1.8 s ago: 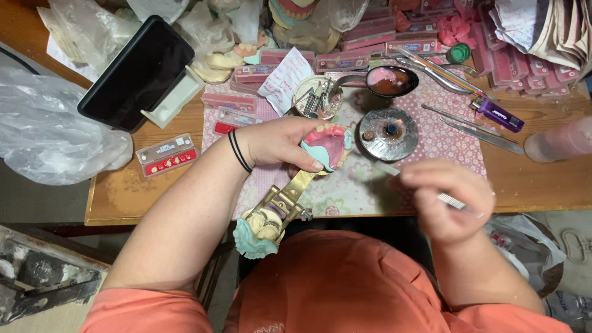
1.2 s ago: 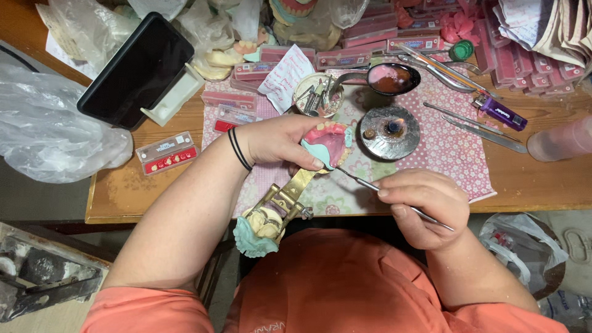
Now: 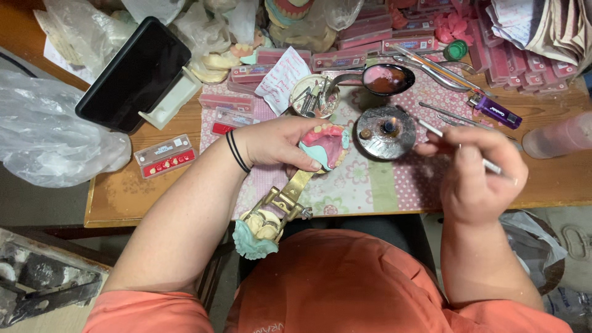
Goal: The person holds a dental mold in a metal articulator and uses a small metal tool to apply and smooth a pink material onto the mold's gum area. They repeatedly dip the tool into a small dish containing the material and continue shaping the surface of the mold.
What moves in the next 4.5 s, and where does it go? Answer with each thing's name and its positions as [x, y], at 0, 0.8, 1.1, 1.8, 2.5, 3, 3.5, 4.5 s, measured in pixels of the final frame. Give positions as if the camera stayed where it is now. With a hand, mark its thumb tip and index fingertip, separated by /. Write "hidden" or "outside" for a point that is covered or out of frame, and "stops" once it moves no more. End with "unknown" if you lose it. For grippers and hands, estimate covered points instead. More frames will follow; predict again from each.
brass articulator with dental molds: [290, 192] [291, 188] [290, 188] [291, 187] [294, 187] [314, 151] [320, 159] [299, 198]
metal wax spatula: [455, 143] [397, 192] [404, 196] [488, 112] [460, 142] [455, 148] stops
left hand: [318, 173]/[344, 142] [317, 174]/[334, 152] [316, 169]/[331, 150] [315, 173]/[335, 149] [318, 175]/[340, 149] [320, 130]/[305, 73] [324, 165]/[277, 117] [311, 230]/[333, 220]
right hand: [467, 149]/[452, 142] [402, 203]/[385, 192] [403, 204]/[386, 195] [468, 163]/[479, 102] [452, 146]/[455, 139] [343, 246]/[358, 167] [321, 204]/[345, 150] [342, 179]/[321, 137]

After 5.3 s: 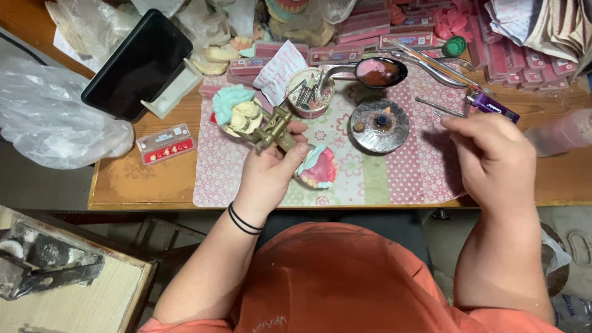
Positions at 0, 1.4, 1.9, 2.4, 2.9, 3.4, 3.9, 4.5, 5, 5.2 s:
brass articulator with dental molds: [278, 135] [288, 131] stops
metal wax spatula: hidden [440, 141] [439, 139] [442, 139] [430, 167] [396, 199] [388, 207] [367, 202] [397, 200] [394, 198]
right hand: [459, 133]/[447, 128] [445, 139]/[428, 137] [444, 143]/[428, 135] [445, 140]/[432, 134] [418, 165]/[404, 154] [387, 196]/[372, 197] [381, 206]/[367, 201] [359, 207]/[348, 199] [390, 194]/[372, 199] [383, 193]/[368, 199]

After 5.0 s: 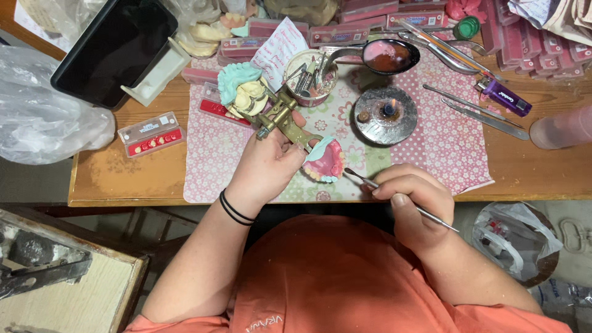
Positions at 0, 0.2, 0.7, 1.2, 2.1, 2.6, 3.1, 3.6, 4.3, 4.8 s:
metal wax spatula: [401, 200] [398, 199] [394, 196] [388, 197] [385, 204] [371, 200] [384, 200] [380, 201] [379, 195] [377, 195]
right hand: [394, 194]/[374, 198] [386, 193]/[369, 199] [381, 185]/[363, 199] [379, 193]/[364, 201] [382, 201]/[364, 209] [359, 199]/[347, 201] [381, 198]/[365, 206] [373, 197]/[358, 205] [374, 193]/[360, 201] [369, 194]/[355, 202]

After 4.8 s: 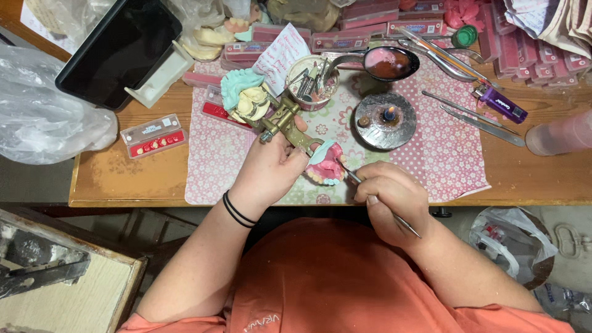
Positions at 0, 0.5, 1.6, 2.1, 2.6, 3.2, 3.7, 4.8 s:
metal wax spatula: [378, 198] [390, 193] [433, 136] [449, 79] [501, 75] [455, 157] [450, 139] [449, 141]
flat steel scalpel: [486, 127] [486, 127] [486, 127] [486, 127] [486, 127] [486, 127] [486, 127] [494, 110]
left hand: [296, 153]/[301, 130] [297, 156]/[303, 132] [298, 152]/[303, 135] [300, 153]/[303, 136] [301, 148]/[302, 133] [300, 148]/[300, 135] [298, 155]/[302, 141] [307, 153]/[307, 145]
right hand: [370, 196]/[357, 204] [394, 199]/[368, 195] [394, 125]/[415, 131] [435, 61]/[424, 59] [473, 45]/[471, 47] [458, 233]/[460, 113] [443, 146]/[434, 152] [494, 125]/[504, 108]

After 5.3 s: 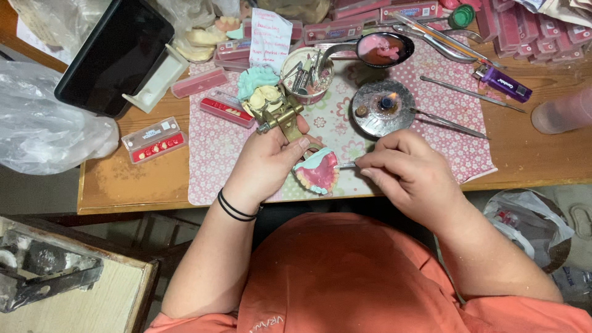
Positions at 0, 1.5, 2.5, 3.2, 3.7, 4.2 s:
flat steel scalpel: [348, 166] [343, 159] [345, 157] [344, 161] [343, 158] [342, 150]
right hand: [366, 174]/[359, 167] [357, 161]/[352, 163] [353, 160]/[351, 159] [354, 164]/[351, 162] [354, 161]/[353, 156] [355, 157]/[354, 152]

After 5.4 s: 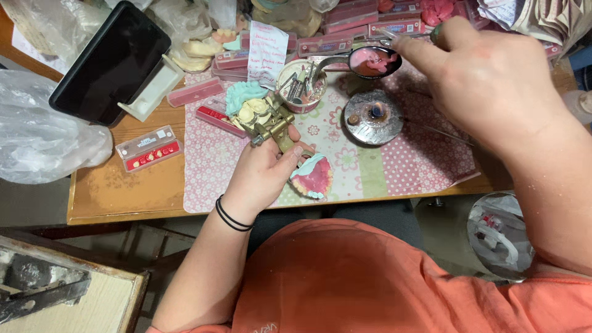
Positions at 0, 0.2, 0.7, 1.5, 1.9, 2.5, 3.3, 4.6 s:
flat steel scalpel: [388, 36] [369, 83] [331, 172] [333, 165] [331, 160] [337, 153] [408, 40] hidden
left hand: [298, 152]/[296, 145] [300, 150]/[297, 143] [298, 151]/[309, 151] [299, 151]/[298, 144] [294, 150]/[296, 139] [295, 150]/[296, 139] [296, 149]/[295, 144] [299, 153]/[296, 146]
right hand: [429, 71]/[407, 48] [422, 119]/[431, 100] [343, 183]/[349, 165] [351, 174]/[347, 167] [346, 166]/[344, 163] [352, 160]/[352, 155] [438, 50]/[409, 18] [405, 87]/[398, 87]

